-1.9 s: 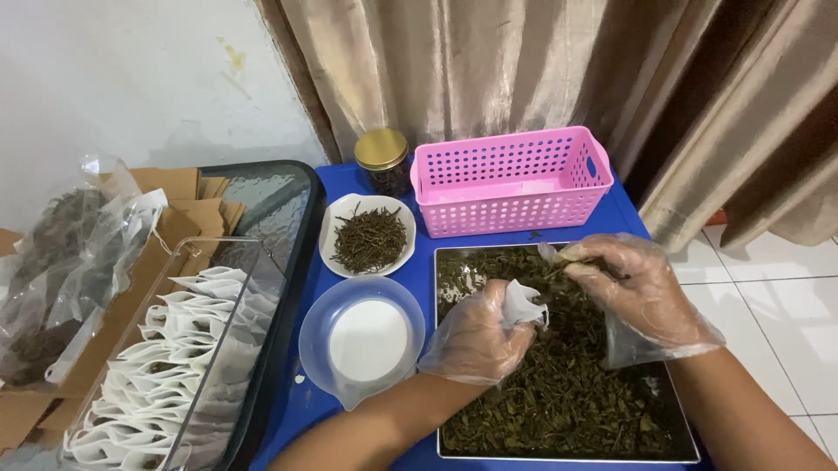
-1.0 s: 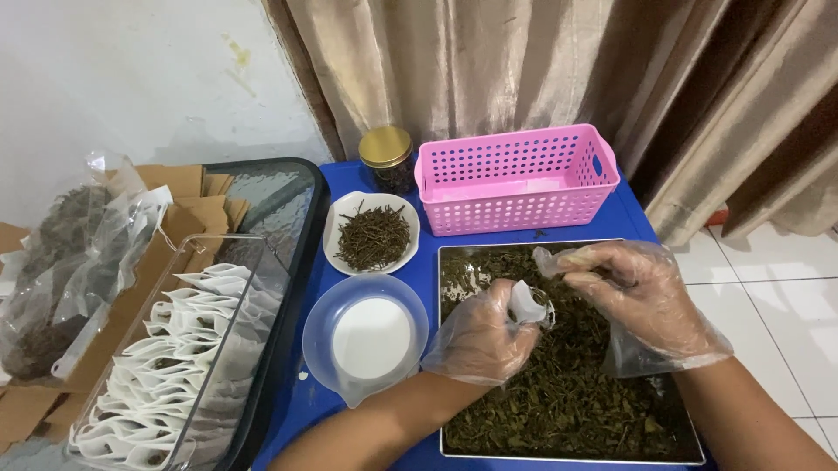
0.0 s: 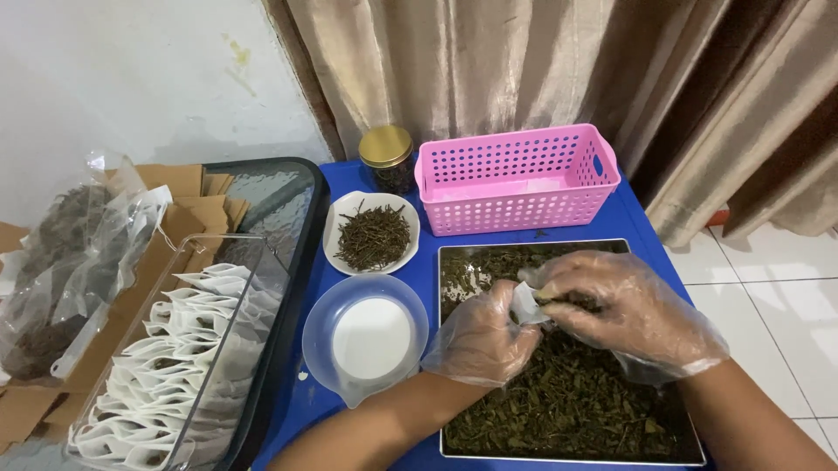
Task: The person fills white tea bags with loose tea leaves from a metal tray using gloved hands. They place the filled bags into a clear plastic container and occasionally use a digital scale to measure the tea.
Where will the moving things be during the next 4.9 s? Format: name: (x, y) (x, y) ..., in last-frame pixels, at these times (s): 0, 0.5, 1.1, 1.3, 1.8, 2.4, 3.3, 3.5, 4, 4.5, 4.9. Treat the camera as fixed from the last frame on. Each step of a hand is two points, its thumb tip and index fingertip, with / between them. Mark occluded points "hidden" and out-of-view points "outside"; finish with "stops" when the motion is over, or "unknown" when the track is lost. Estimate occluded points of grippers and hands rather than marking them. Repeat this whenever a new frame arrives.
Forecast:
white tea bag: (528, 305) (532, 304) (531, 306) (531, 306) (527, 300) (526, 305) (515, 272) (517, 279) (517, 275) (512, 279) (514, 287)
left hand: (534, 323)/(523, 303) (531, 323)/(521, 300) (532, 324)/(523, 301) (534, 324)/(522, 302) (531, 325)/(530, 299) (533, 323)/(525, 299) (507, 292)/(507, 266) (503, 287)/(501, 271) (523, 297)/(511, 281) (515, 299)/(514, 269) (530, 305)/(533, 275)
right hand: (546, 316)/(541, 298) (564, 296)/(559, 282) (565, 289)/(562, 278) (565, 284)/(563, 273) (525, 331)/(518, 307) (541, 301)/(535, 292) (558, 272)/(544, 261) (537, 307)/(531, 303) (531, 273)/(538, 273) (535, 277)/(527, 262) (528, 286)/(530, 274)

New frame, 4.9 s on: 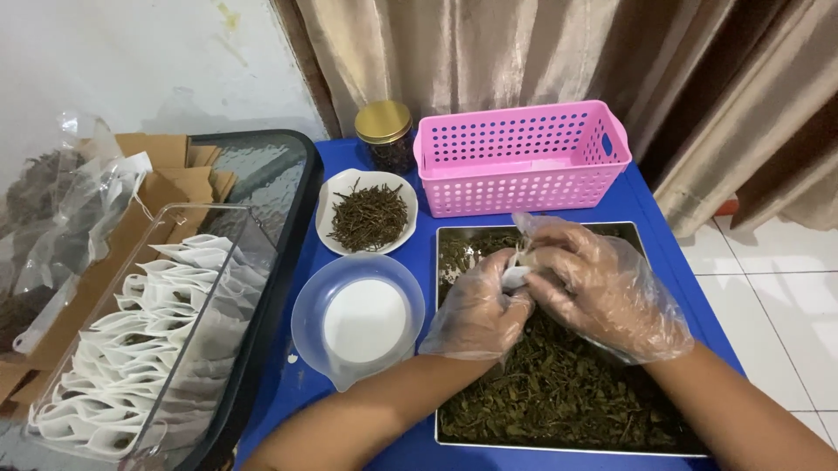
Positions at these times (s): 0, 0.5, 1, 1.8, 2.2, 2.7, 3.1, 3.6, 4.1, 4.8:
left hand: (531, 292)/(535, 262) (529, 289)/(528, 265) (509, 285)/(510, 260) (511, 298)/(520, 273) (520, 298)/(521, 272) (522, 296)/(522, 272) (517, 298)/(521, 272) (525, 303)/(527, 274) (522, 302)/(525, 273) (532, 301)/(532, 266)
right hand: (529, 274)/(533, 261) (547, 249)/(544, 221) (556, 300)/(545, 309) (561, 267)/(556, 247) (557, 265)/(540, 245) (557, 269)/(557, 250) (548, 267)/(550, 255) (552, 267)/(559, 251) (547, 269)/(547, 258) (554, 271)/(536, 267)

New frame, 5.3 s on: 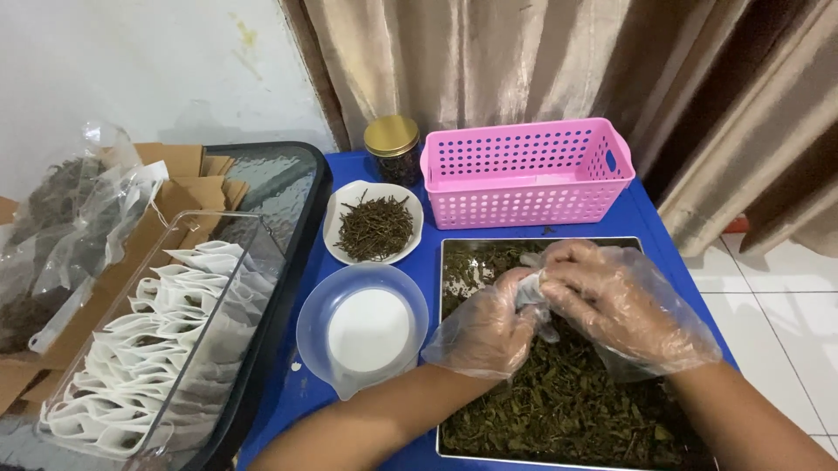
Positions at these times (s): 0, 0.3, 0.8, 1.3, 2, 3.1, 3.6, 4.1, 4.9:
white tea bag: (530, 290) (542, 293) (447, 300) (359, 307) (352, 316) (352, 316) (352, 316) (352, 316) (328, 321)
left hand: (531, 317)/(547, 282) (545, 311)/(541, 268) (557, 374)/(552, 318) (563, 375)/(563, 359) (567, 389)/(561, 386) (565, 388)/(555, 392) (528, 379)/(527, 375) (441, 446)/(468, 408) (172, 402)/(101, 371)
right hand: (549, 290)/(543, 289) (557, 283)/(543, 275) (585, 262)/(599, 275) (371, 297)/(355, 284) (509, 332)/(504, 289) (509, 324)/(503, 292) (506, 287)/(501, 287) (373, 307)/(365, 290) (295, 324)/(295, 322)

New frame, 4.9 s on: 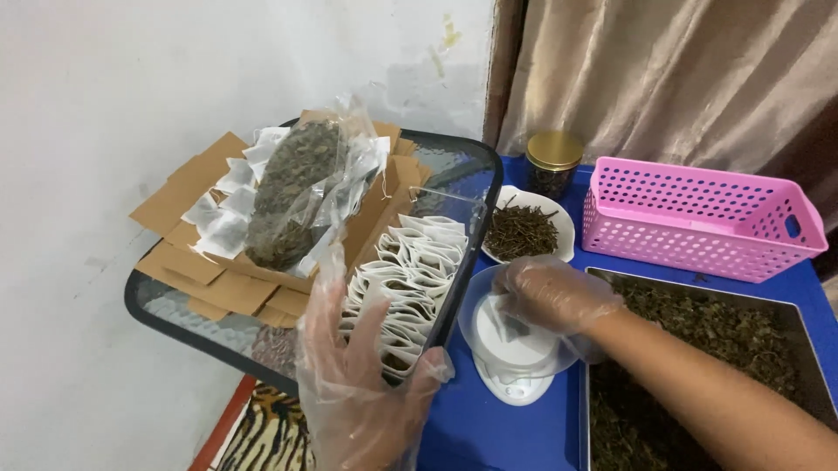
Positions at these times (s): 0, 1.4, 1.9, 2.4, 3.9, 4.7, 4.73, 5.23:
clear plastic container of tea bags: (410, 288) (409, 289) (415, 305) (414, 324) (412, 290) (405, 301) (405, 302) (411, 294)
left hand: (450, 351)/(386, 306) (441, 361)/(402, 316) (459, 356)/(400, 292) (457, 369)/(390, 308) (450, 373)/(370, 309) (449, 378)/(356, 320) (448, 378)/(356, 321) (449, 392)/(356, 330)
right hand: (509, 311)/(504, 309) (411, 210)/(448, 226) (387, 263)/(426, 281) (395, 322)/(420, 301) (371, 223)/(411, 240) (370, 234)/(412, 256) (372, 231)/(416, 259) (438, 187)/(445, 193)

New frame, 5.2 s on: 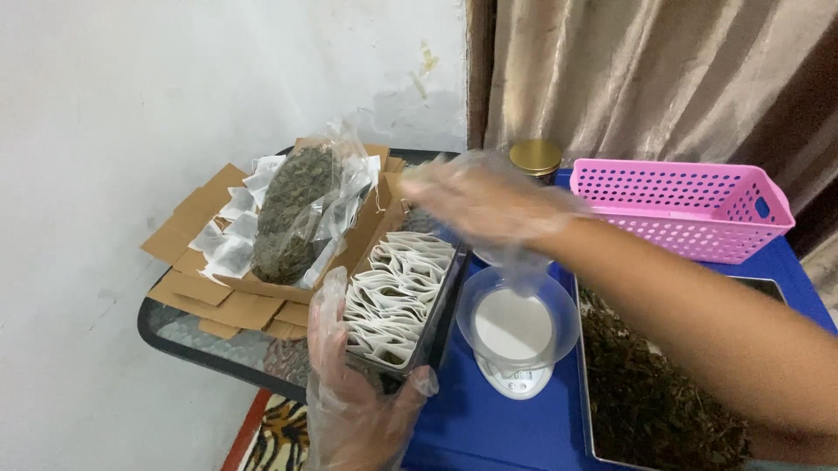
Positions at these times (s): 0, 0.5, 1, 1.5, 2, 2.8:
metal tray of tea leaves: (687, 375) (687, 375) (687, 375) (687, 375) (687, 375) (715, 374)
clear plastic container of tea bags: (399, 288) (417, 293) stops
left hand: (435, 367)/(347, 315) outside outside outside/(688, 447) outside/(648, 447) (675, 440)/(655, 379)
right hand: (412, 187)/(421, 193) outside/(779, 456) (734, 468)/(716, 422) (792, 436)/outside outside/(693, 427) (692, 448)/(675, 426)

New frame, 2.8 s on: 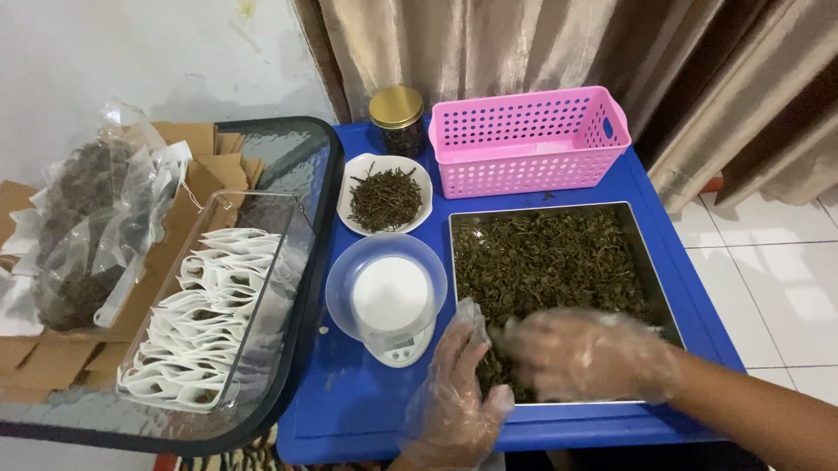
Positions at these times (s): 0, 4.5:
left hand: (507, 387)/(487, 332) (496, 390)/(497, 365)
right hand: (537, 379)/(522, 362) (551, 242)/(555, 242)

